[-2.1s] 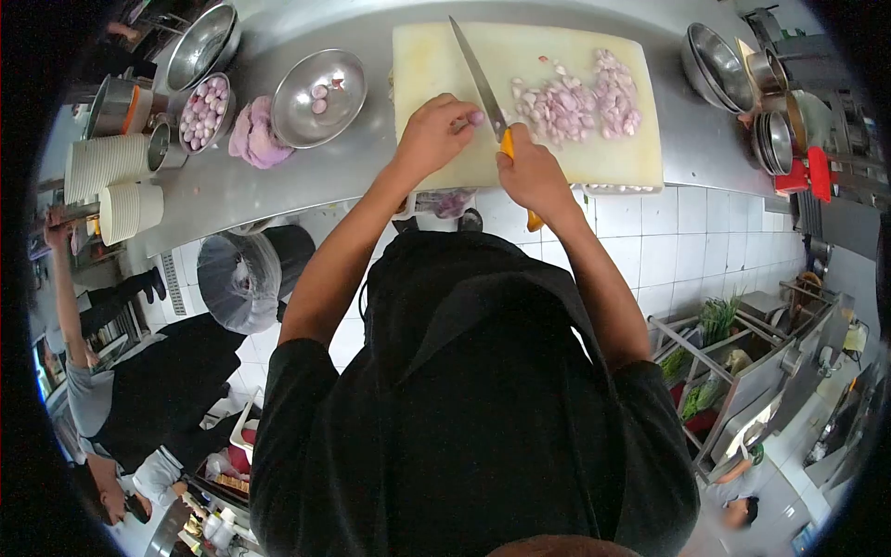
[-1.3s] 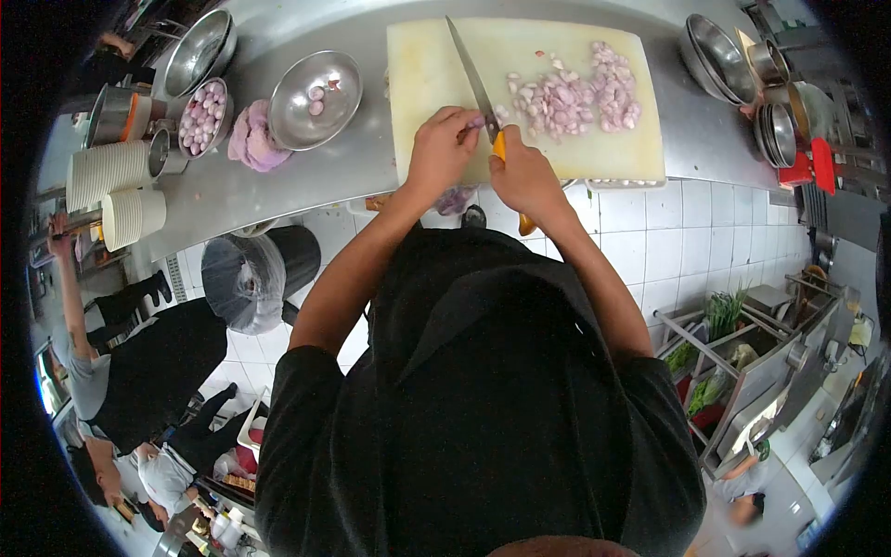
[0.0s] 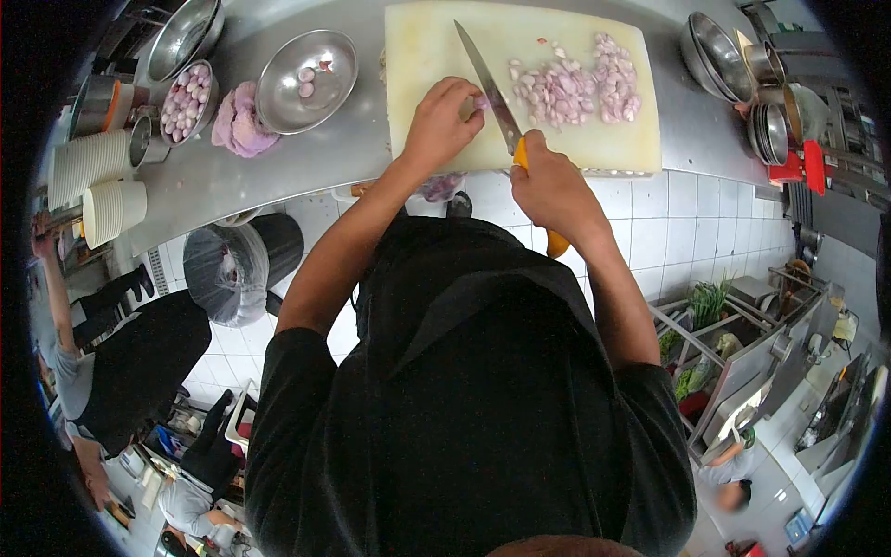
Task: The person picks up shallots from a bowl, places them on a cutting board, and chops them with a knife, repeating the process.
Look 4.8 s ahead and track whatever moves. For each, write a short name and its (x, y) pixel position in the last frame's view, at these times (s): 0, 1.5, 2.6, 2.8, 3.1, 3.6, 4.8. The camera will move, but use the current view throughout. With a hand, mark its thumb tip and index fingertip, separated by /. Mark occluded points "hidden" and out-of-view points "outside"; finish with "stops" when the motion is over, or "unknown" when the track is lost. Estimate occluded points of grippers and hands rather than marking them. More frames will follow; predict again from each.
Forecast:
large knife with yellow handle: (510, 130) (483, 94) (482, 94) (486, 100) (489, 107) (483, 99) (545, 112)
right hand: (521, 168)/(532, 157) (486, 137)/(500, 119) (486, 131)/(498, 118) (497, 138)/(507, 129) (500, 141)/(508, 133) (491, 131)/(499, 119) (552, 152)/(558, 144)

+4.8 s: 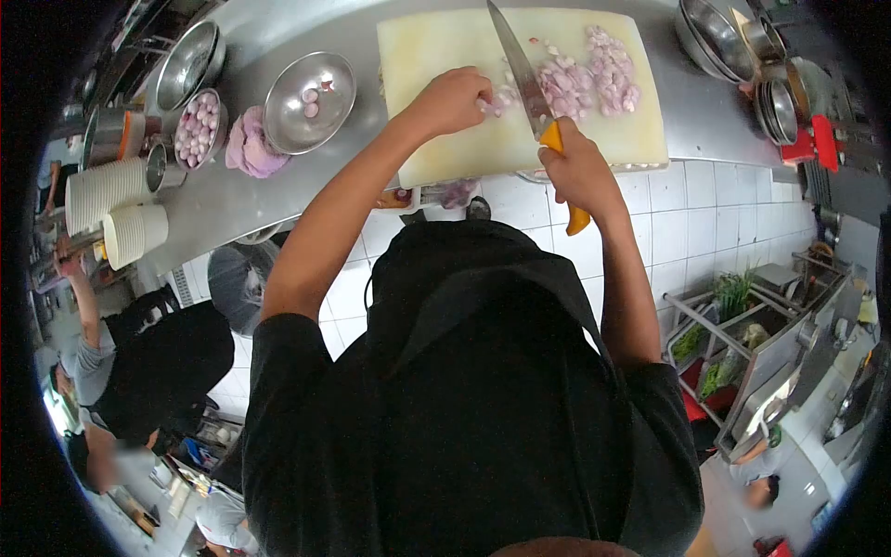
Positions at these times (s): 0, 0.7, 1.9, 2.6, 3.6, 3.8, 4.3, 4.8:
large knife with yellow handle: (539, 111) (487, 136) (486, 141) (483, 137) (473, 125) (465, 112) (481, 98) (536, 96)
peeled purple shallot: (486, 104) (462, 112) (455, 111) (455, 113) (456, 110) (457, 110) (468, 108) hidden
left hand: (477, 112)/(486, 100) (459, 116)/(452, 105) (452, 114)/(447, 103) (454, 113)/(452, 105) (455, 113)/(452, 106) (453, 115)/(449, 103) (432, 110)/(429, 94) (310, 102)/(303, 88)
right hand: (549, 150)/(555, 142) (502, 170)/(511, 157) (498, 179)/(507, 162) (495, 176)/(506, 160) (484, 159)/(493, 145) (475, 147)/(484, 133) (490, 141)/(499, 126) (540, 130)/(547, 122)

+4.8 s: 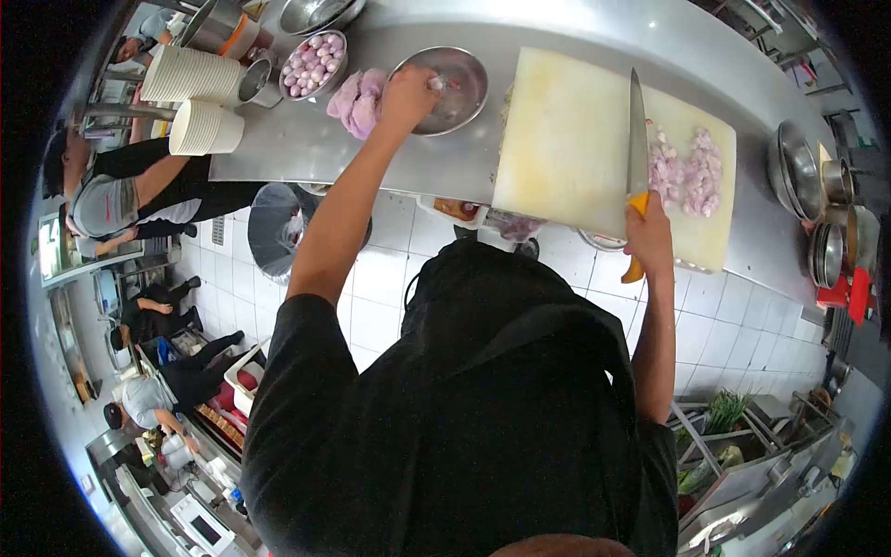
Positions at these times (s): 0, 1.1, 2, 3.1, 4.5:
large knife with yellow handle: (638, 175) (592, 178) (588, 162) (596, 171) (590, 158)
peeled purple shallot: (436, 84) (577, 162) (576, 162) (583, 164) (575, 159)
left hand: (436, 91)/(434, 75) (573, 166)/(574, 157) (572, 163)/(575, 156) (579, 165)/(579, 160) (571, 158)/(572, 152)
right hand: (630, 207)/(638, 201) (587, 211)/(602, 204) (583, 198)/(595, 190) (592, 205)/(605, 197) (587, 194)/(600, 184)

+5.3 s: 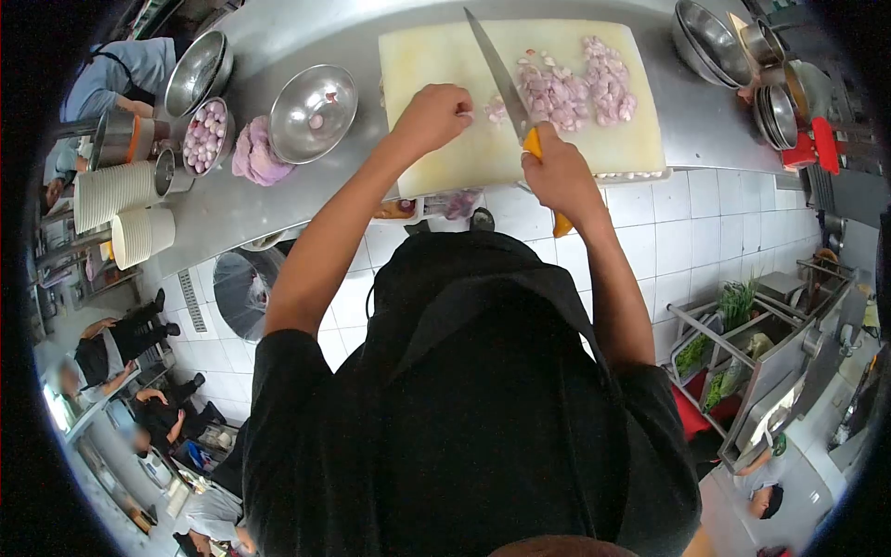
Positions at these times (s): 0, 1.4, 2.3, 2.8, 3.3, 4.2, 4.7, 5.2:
large knife with yellow handle: (521, 120) (473, 123) (472, 123) (468, 123) (467, 121) (489, 122) (496, 115) (466, 126)
peeled purple shallot: (468, 113) (462, 126) (460, 125) (458, 125) (460, 125) (497, 103) hidden hidden
peeled purple shallot: (316, 121) (316, 121) (316, 121) (316, 121) (316, 121) (367, 110) (406, 104) (441, 117)
left hand: (470, 120)/(464, 112) (460, 121)/(457, 123) (458, 120)/(459, 121) (457, 120)/(457, 122) (457, 119)/(458, 120) (318, 119)/(318, 111) (411, 109)/(408, 98) (439, 122)/(441, 111)
right hand: (529, 157)/(539, 143) (482, 167)/(493, 152) (483, 156)/(490, 144) (481, 154)/(487, 142) (473, 152)/(482, 140) (496, 155)/(506, 144) (497, 148)/(511, 137) (467, 156)/(486, 147)

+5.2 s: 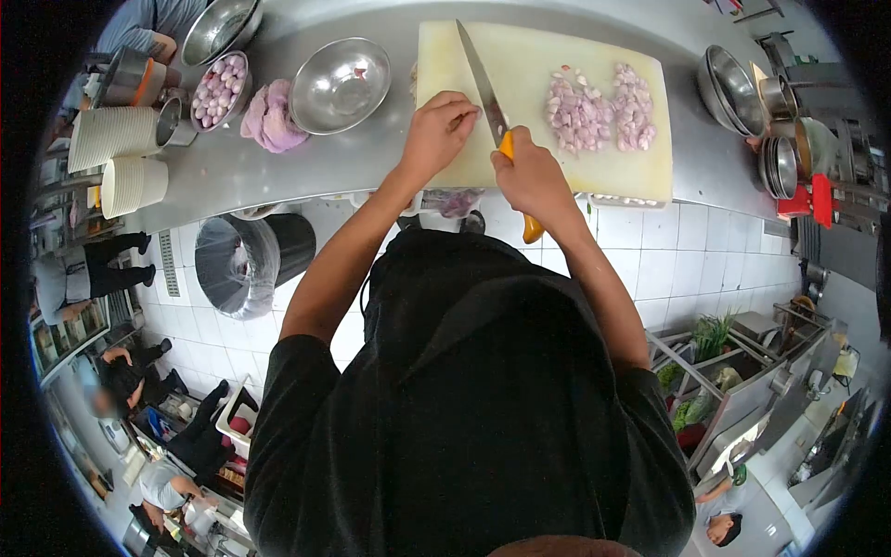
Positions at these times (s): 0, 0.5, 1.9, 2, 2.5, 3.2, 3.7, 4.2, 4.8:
large knife with yellow handle: (500, 128) (486, 112) (522, 116) (518, 118) (508, 126) (498, 113) stops
peeled purple shallot: (475, 114) (472, 112) (495, 110) (489, 113) (485, 112) stops
left hand: (471, 119)/(475, 108) (470, 116)/(471, 109) (495, 122)/(498, 109) (492, 118)/(492, 108) (485, 117)/(484, 108) (483, 113)/(481, 109) (479, 114)/(480, 109) stops
right hand: (496, 157)/(515, 152) (486, 145)/(500, 137) (525, 149)/(537, 139) (521, 149)/(533, 138) (508, 156)/(523, 152) (502, 150)/(512, 142) (503, 142)/(514, 136) stops

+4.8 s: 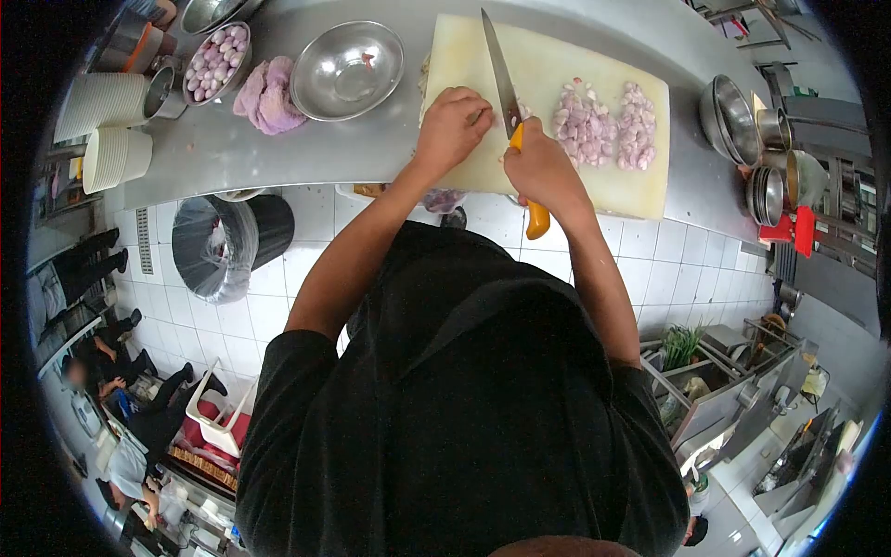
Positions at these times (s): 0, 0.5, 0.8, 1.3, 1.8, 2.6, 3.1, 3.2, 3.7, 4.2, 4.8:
large knife with yellow handle: (512, 120) (503, 111) (505, 113) (504, 126) (510, 138) (507, 134) (505, 132) (504, 132) (505, 130) (501, 130) (530, 116)
right hand: (514, 151)/(523, 146) (503, 146)/(514, 137) (500, 151)/(514, 139) (504, 157)/(514, 151) (510, 167)/(519, 160) (505, 165)/(515, 157) (506, 167)/(515, 158) (506, 164)/(515, 155) (502, 165)/(513, 155) (500, 164)/(512, 153) (523, 152)/(536, 140)

